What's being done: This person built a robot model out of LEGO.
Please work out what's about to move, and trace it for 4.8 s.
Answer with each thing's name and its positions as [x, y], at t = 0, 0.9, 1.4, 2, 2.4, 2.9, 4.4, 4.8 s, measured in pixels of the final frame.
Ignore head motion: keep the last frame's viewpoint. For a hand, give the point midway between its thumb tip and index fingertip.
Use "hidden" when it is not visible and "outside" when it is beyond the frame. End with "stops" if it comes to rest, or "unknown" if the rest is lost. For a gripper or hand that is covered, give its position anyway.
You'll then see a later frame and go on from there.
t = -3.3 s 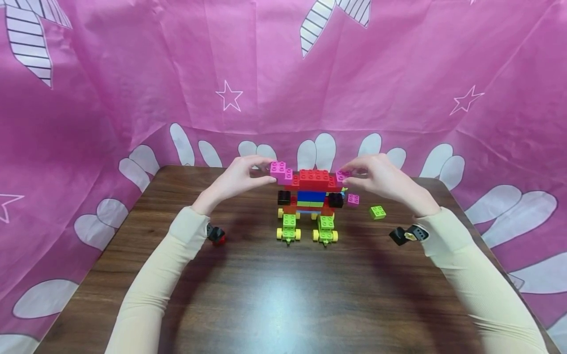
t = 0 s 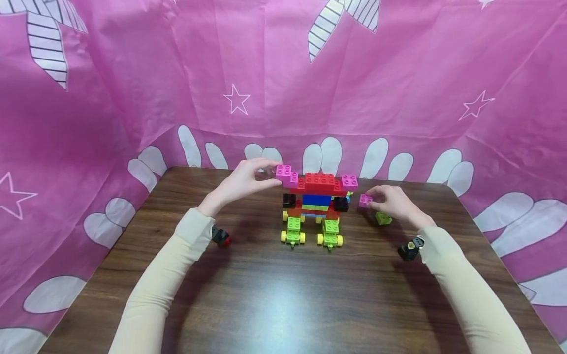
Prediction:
small pink square brick: [365, 201] [366, 179] [368, 176] [365, 178] stops
left hand: [287, 176] [287, 175] [287, 176] [287, 176] [287, 176] [287, 175] [344, 174] [354, 182]
right hand: [375, 200] [376, 181] [380, 177] [374, 178] stops

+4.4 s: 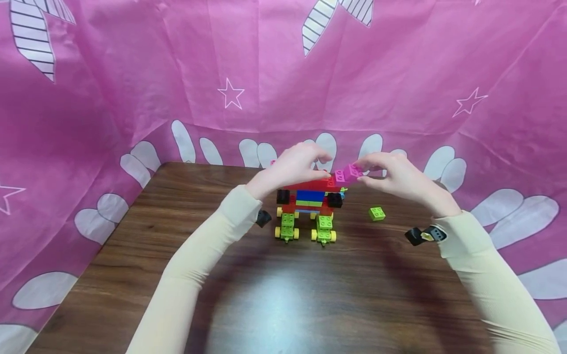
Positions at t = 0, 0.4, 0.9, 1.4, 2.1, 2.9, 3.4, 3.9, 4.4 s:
left hand: [337, 169] [347, 178] stops

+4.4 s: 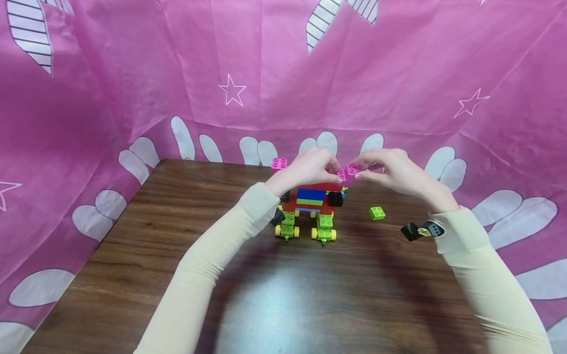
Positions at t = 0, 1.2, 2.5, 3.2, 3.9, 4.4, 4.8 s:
small red square brick: hidden hidden [216, 232] [216, 232] [216, 230] [223, 219] [231, 209]
left hand: [349, 177] [348, 178] [285, 147] [235, 203] [220, 234] [225, 222] [232, 211]

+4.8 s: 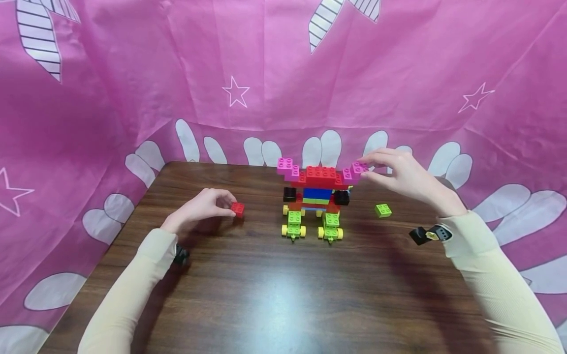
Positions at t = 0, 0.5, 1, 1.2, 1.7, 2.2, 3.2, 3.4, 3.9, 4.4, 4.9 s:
small red square brick: [237, 209] [239, 185] [250, 155] [260, 146] [299, 144] [327, 158] [326, 166] stops
left hand: [238, 212] [239, 188] [249, 155] [259, 146] [300, 145] [328, 158] [327, 169] [326, 170] [325, 171] [327, 169] [331, 167]

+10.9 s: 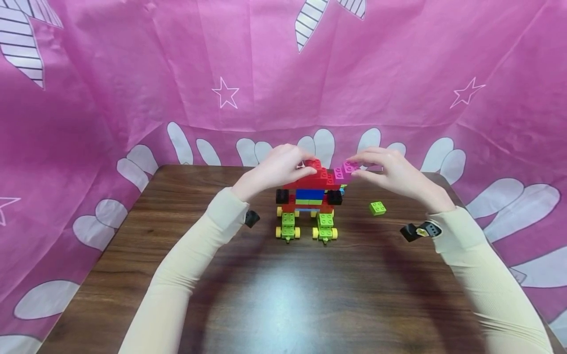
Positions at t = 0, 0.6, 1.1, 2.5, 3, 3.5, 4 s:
right hand: [357, 168] [352, 167] [329, 168] [324, 171] stops

